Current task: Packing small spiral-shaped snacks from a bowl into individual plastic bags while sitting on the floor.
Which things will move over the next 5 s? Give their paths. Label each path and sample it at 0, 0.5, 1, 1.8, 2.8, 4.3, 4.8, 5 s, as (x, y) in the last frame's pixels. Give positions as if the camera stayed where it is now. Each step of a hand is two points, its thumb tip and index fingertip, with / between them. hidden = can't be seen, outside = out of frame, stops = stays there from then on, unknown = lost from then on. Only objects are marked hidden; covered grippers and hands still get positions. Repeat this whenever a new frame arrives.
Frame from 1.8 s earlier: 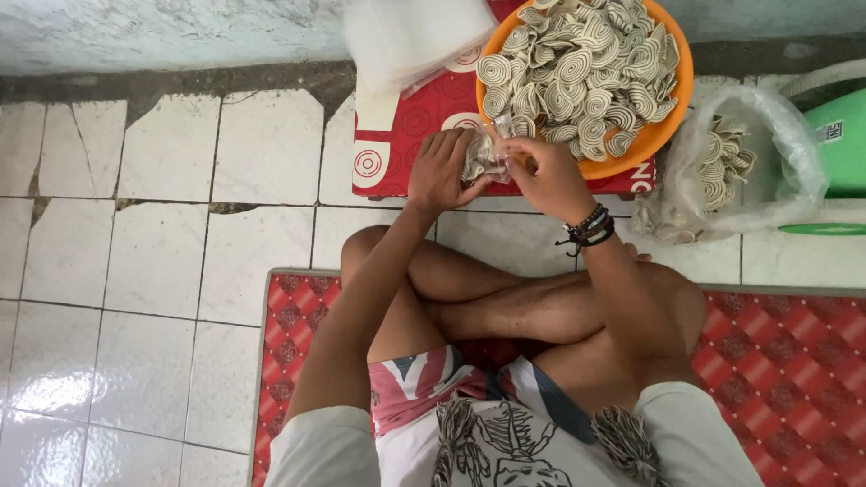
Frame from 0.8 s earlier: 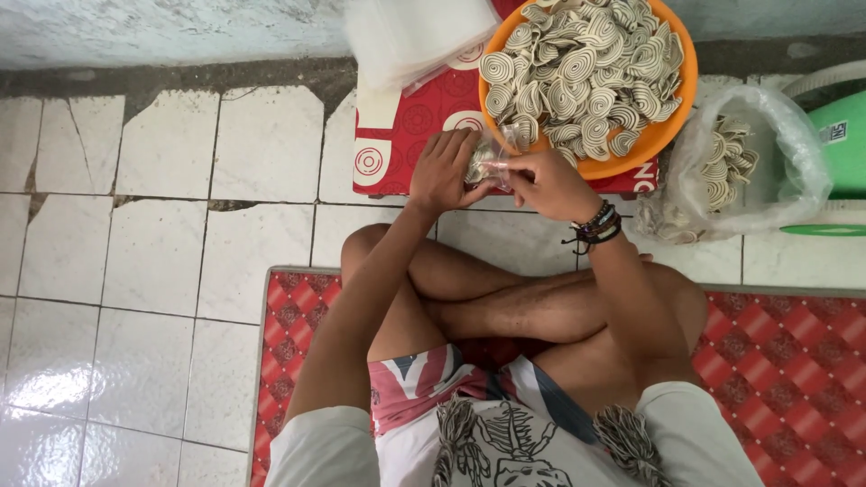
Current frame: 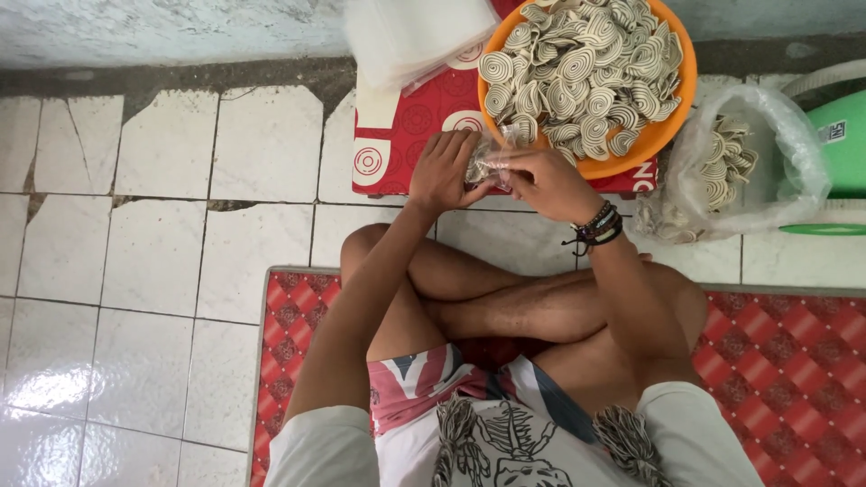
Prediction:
spiral snack: hidden hidden hidden hidden hidden hidden (573, 140) (550, 141)
right hand: (509, 173)/(488, 161) (507, 174)/(493, 187) (517, 151)/(501, 146) (561, 157)/(567, 146) (557, 159)/(566, 143) (566, 160)/(571, 141) (560, 156)/(573, 136) (539, 145)/(546, 127)

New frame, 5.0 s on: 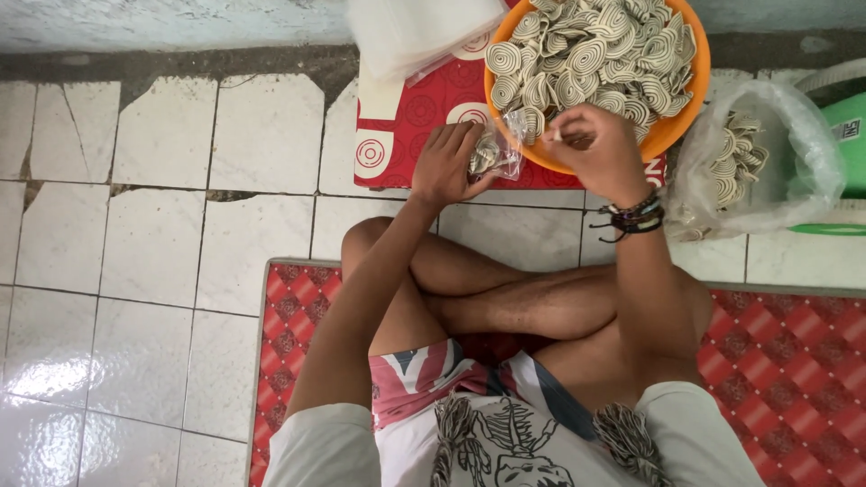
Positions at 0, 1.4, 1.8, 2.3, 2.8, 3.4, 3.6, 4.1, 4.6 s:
spiral snack: (556, 137) (516, 145) hidden hidden hidden hidden hidden hidden hidden
spiral snack: hidden hidden hidden hidden hidden hidden hidden (609, 127) (549, 126)
right hand: (545, 141)/(552, 123) (526, 140)/(518, 123) (516, 138)/(511, 121) (494, 153)/(488, 124) (514, 144)/(506, 125) (592, 153)/(609, 130) (597, 151)/(607, 130) (617, 139)/(620, 122) (567, 127)/(570, 119)

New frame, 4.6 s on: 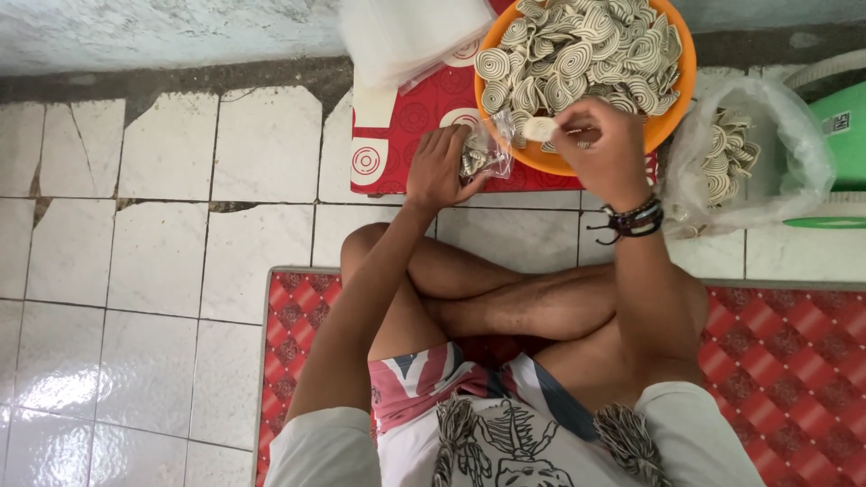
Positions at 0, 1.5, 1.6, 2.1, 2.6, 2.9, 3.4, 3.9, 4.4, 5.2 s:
spiral snack: (539, 129) (489, 160) hidden hidden hidden hidden hidden hidden hidden hidden
right hand: (557, 129)/(559, 121) (512, 154)/(503, 144) (513, 145)/(498, 133) (511, 157)/(500, 150) (488, 162)/(480, 157) (485, 159)/(484, 153) (484, 160)/(484, 156) (494, 147)/(490, 147) (484, 164)/(481, 157) (568, 157)/(574, 139)

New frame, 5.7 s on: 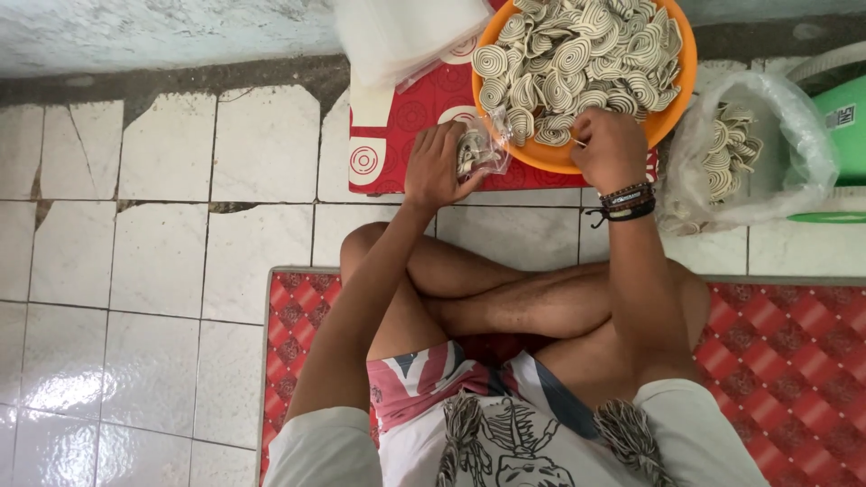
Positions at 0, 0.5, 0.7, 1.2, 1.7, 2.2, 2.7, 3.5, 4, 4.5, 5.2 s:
spiral snack: (578, 142) (584, 139) (584, 137) (572, 148) (577, 139) (568, 152) (579, 144) (566, 155) (550, 146) (542, 151) (545, 143)
right hand: (573, 149)/(576, 131) (581, 148)/(583, 132) (579, 145)/(584, 129) (566, 158)/(571, 137) (570, 148)/(572, 134) (563, 161)/(567, 148) (572, 152)/(574, 138) (565, 148)/(561, 145) (546, 152)/(544, 143) (541, 159)/(538, 144) (552, 143)/(548, 130)

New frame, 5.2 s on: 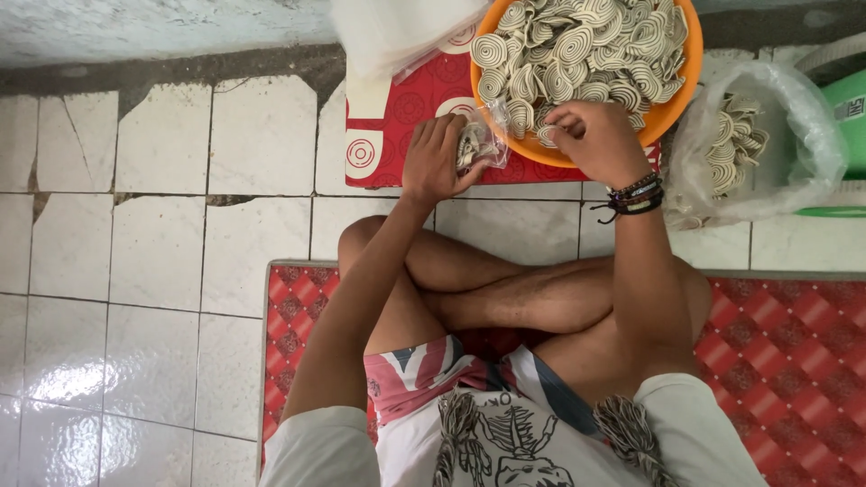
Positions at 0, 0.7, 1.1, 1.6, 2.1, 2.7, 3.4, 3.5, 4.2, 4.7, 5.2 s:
spiral snack: (548, 135) (497, 134) (495, 138) hidden hidden hidden hidden hidden hidden hidden hidden
spiral snack: hidden hidden hidden hidden hidden hidden (549, 122) (554, 118) (581, 97) (599, 100) (609, 106)
right hand: (555, 135)/(550, 122) (513, 131)/(506, 125) (509, 133)/(507, 121) (505, 141)/(492, 135) (556, 115)/(551, 107) (553, 141)/(548, 121) (562, 131)/(559, 125) (565, 123)/(566, 119) (590, 103)/(590, 87) (595, 105)/(597, 95) (608, 109)/(605, 101)

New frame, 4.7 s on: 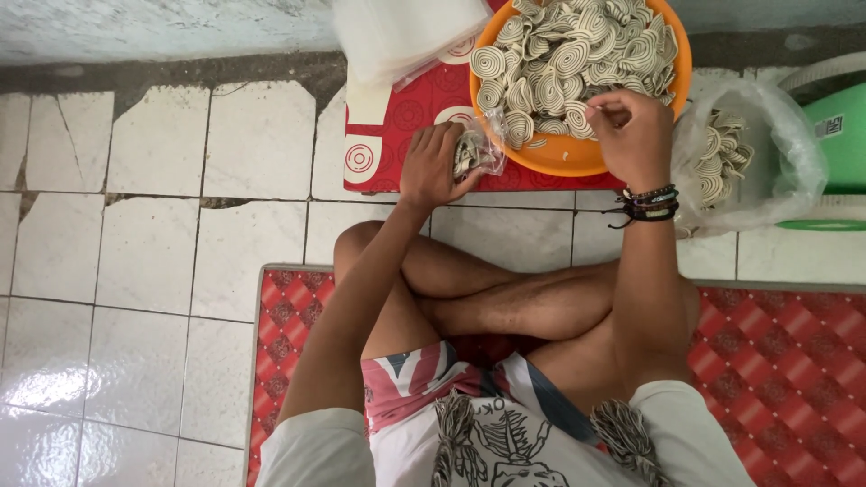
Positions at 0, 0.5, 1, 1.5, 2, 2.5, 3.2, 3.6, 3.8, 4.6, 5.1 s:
spiral snack: hidden hidden hidden hidden (590, 84) (507, 136) (496, 139) hidden hidden hidden hidden
right hand: (588, 114)/(591, 104) (601, 119)/(598, 111) (572, 124)/(584, 114) (581, 123)/(589, 116) (594, 101)/(602, 95) (522, 143)/(516, 135) (508, 143)/(504, 134) (493, 144)/(487, 137) (491, 146)/(486, 137) (482, 155)/(464, 147) (483, 154)/(478, 151)

